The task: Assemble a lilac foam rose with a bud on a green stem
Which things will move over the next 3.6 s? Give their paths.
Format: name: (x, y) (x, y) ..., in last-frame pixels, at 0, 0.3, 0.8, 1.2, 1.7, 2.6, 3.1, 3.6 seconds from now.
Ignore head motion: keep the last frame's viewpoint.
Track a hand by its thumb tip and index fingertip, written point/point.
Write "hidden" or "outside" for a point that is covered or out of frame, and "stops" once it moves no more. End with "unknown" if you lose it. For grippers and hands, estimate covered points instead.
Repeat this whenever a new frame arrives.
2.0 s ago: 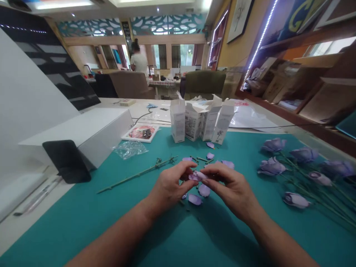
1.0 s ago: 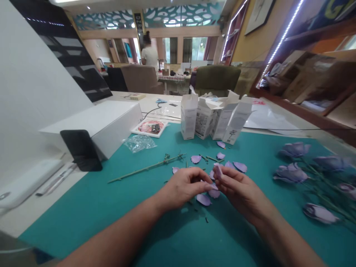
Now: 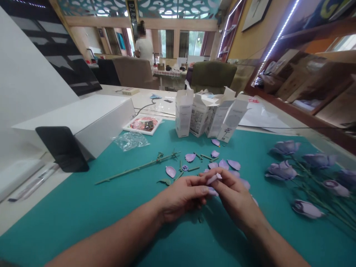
long green stem with sepals: (139, 168) (139, 168) (139, 168) (139, 168) (139, 168) (139, 168) (139, 168) (153, 161)
lilac bud core: (214, 178) (213, 184) (207, 179) (202, 179) (197, 183) (178, 242) (181, 235) (203, 187)
small lilac petal: (212, 192) (209, 190) (201, 180) (199, 179) (196, 184) hidden hidden hidden
left hand: (218, 194)/(217, 189) (211, 185)/(209, 185) (208, 186)/(205, 176) (205, 183)/(205, 175) (200, 185)/(198, 185) (185, 251)/(168, 257) (187, 243)/(173, 253) (154, 156)/(157, 155)
right hand: (209, 178)/(206, 180) (208, 184)/(204, 182) (210, 183)/(206, 178) (206, 183)/(201, 181) (198, 190)/(195, 187) (177, 247)/(179, 246) (177, 243)/(180, 238) (199, 194)/(196, 189)

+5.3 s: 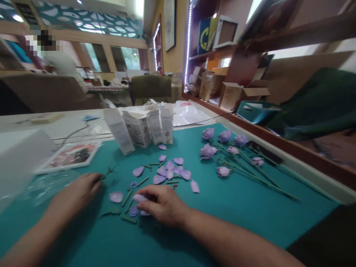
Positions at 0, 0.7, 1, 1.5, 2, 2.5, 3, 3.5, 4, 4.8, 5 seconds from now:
long green stem with sepals: (101, 179) (77, 207) (76, 197) (82, 196) (85, 198) (88, 194) (81, 192) (83, 193) (80, 193) (65, 186) (63, 179)
lilac bud core: (141, 199) (142, 188) (123, 185) (121, 186) (124, 189) (124, 186) (116, 182) (116, 184) (114, 183) (110, 169) (109, 157)
left hand: (120, 180)/(122, 180) (109, 193)/(110, 192) (104, 196)/(103, 193) (110, 197)/(108, 197) (111, 197)/(107, 201) (111, 192)/(108, 198) (102, 189)/(103, 192) (101, 192)/(102, 195) (100, 192)/(100, 195) (96, 181)/(97, 181) (96, 171)/(95, 171)
right hand: (137, 207)/(134, 202) (133, 195)/(137, 193) (116, 189)/(120, 184) (113, 190)/(122, 186) (114, 192)/(124, 189) (113, 196)/(120, 184) (190, 168)/(190, 170) (180, 179)/(182, 175) (168, 178)/(165, 170) (161, 172)/(165, 174) (164, 171)/(163, 172)

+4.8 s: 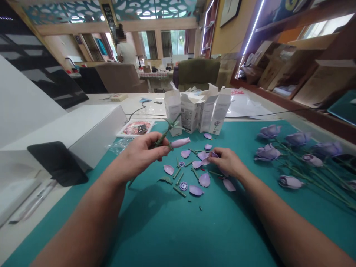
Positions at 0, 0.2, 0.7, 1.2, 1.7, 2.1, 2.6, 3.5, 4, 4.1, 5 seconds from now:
long green stem with sepals: (155, 147) (159, 141) (159, 140) (160, 149) (163, 154) (166, 155) (166, 152) (170, 147) (169, 149) (170, 149) (163, 136)
lilac bud core: (180, 142) (185, 132) (181, 123) (182, 124) (187, 128) (192, 133) (193, 136) (191, 127) (192, 128) stops
lilac petal: (213, 155) (213, 155) (209, 145) (204, 137) (203, 142) (200, 141) (200, 143) (198, 134) (198, 135) (198, 135) (201, 136)
pale lilac petal: (229, 185) (229, 185) (229, 185) (229, 185) (229, 185) (229, 185) (229, 185) (228, 184) (216, 188) (215, 187) (233, 150)
left hand: (171, 149)/(169, 150) (176, 141)/(172, 141) (174, 136)/(169, 134) (177, 135)/(173, 136) (181, 138)/(176, 141) (186, 141)/(182, 145) (187, 142)/(181, 147) (187, 140)/(180, 140) (188, 140)/(179, 141) (188, 141)/(180, 142) (182, 139)/(178, 141)
right hand: (208, 159)/(211, 161) (210, 158)/(208, 159) (210, 144)/(212, 143) (206, 135)/(204, 135) (205, 145)/(200, 147) (206, 143)/(198, 145) (207, 143)/(197, 146) (231, 186)/(227, 178) (227, 193)/(221, 183) (221, 193)/(218, 187) (231, 156)/(231, 145)

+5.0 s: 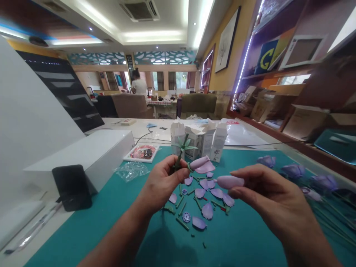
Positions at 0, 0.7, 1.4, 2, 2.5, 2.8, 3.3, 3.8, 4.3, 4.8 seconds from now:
long green stem with sepals: (176, 166) (174, 170) (176, 168) (165, 161) (168, 162) (168, 164) (167, 169) (173, 174) (177, 179) (176, 180)
lilac bud core: (199, 162) (199, 161) (198, 162) (187, 154) (191, 158) (192, 159) (192, 164) (199, 177) (204, 189) (204, 190)
pale lilac petal: (230, 182) (202, 171) (199, 172) (187, 162) (190, 165) (192, 166) (188, 169) (197, 182) (201, 197) (201, 198)
pale lilac petal: (172, 198) hidden hidden (170, 197) (173, 190) (172, 188) (187, 176) (216, 154) (209, 168) (202, 178)
left hand: (191, 170)/(186, 171) (186, 167)/(184, 172) (186, 168)/(185, 171) (177, 161)/(175, 165) (180, 164)/(178, 166) (181, 165)/(179, 166) (184, 169)/(180, 170) (189, 179)/(186, 179) (192, 189)/(189, 189) (193, 190)/(189, 190)
right hand: (228, 186)/(228, 177) (207, 172)/(206, 177) (204, 171)/(204, 173) (172, 204)/(173, 204) (174, 198)/(175, 193) (175, 193)/(175, 195) (191, 170)/(195, 172) (209, 163)/(219, 166) (209, 168)/(209, 162) (206, 175)/(207, 176)

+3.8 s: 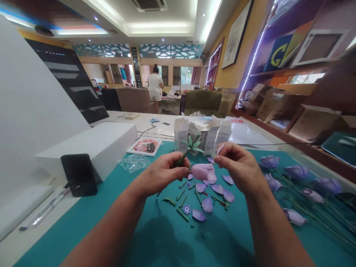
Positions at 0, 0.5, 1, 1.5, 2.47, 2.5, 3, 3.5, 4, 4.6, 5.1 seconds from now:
long green stem with sepals: (177, 166) (178, 171) (177, 171) (181, 175) (185, 176) (185, 175) (172, 165) (168, 170) (174, 169) (178, 165) (177, 166)
lilac bud core: (202, 170) (207, 181) (206, 182) (211, 194) (212, 192) (212, 192) (193, 169) (186, 176) (193, 173) (195, 168) (194, 168)
pale lilac petal: (200, 174) (205, 189) (206, 189) (211, 204) (206, 207) (207, 205) (189, 173) (183, 180) hidden hidden hidden
pale lilac petal: (220, 148) (214, 162) (207, 170) (202, 180) (213, 181) (214, 181) (188, 158) (182, 169) hidden hidden hidden
left hand: (192, 171)/(189, 172) (195, 181)/(191, 181) (196, 182)/(192, 182) (198, 186)/(192, 188) (194, 188)/(189, 190) (194, 188)/(189, 190) (182, 171)/(180, 171) (173, 175)/(172, 178) (182, 174)/(180, 176) (184, 171)/(182, 172) (185, 172)/(182, 171)
right hand: (213, 158)/(222, 161) (213, 162)/(213, 156) (210, 168)/(211, 169) (209, 174)/(210, 181) (213, 175)/(213, 180) (212, 175)/(212, 180) (222, 165)/(216, 163) (215, 195)/(212, 188) (187, 190)/(188, 157) (191, 174)/(193, 164) (195, 168)/(194, 160)

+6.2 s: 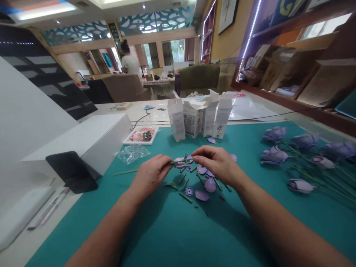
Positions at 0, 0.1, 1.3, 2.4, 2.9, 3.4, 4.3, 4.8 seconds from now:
lilac bud core: (180, 162) (179, 162) (172, 161) stops
small purple ring connector: (190, 168) (190, 168) (226, 157) (242, 154) (202, 163) (197, 167) stops
purple spoked wheel connector: (189, 191) (189, 191) (189, 191) (194, 186) (196, 169) stops
left hand: (172, 165)/(174, 166) (172, 165)/(173, 166) (167, 172)/(170, 169) (194, 188)/(194, 188) (199, 170)/(195, 169) (197, 168)/(190, 172) (200, 170)/(191, 174) (200, 171)/(191, 174)
right hand: (192, 158)/(191, 159) (190, 159)/(190, 163) (223, 157)/(226, 155) (241, 156)/(241, 152) (200, 165)/(203, 165) (198, 168)/(202, 172) (201, 174)/(196, 181) (195, 177)/(198, 176)

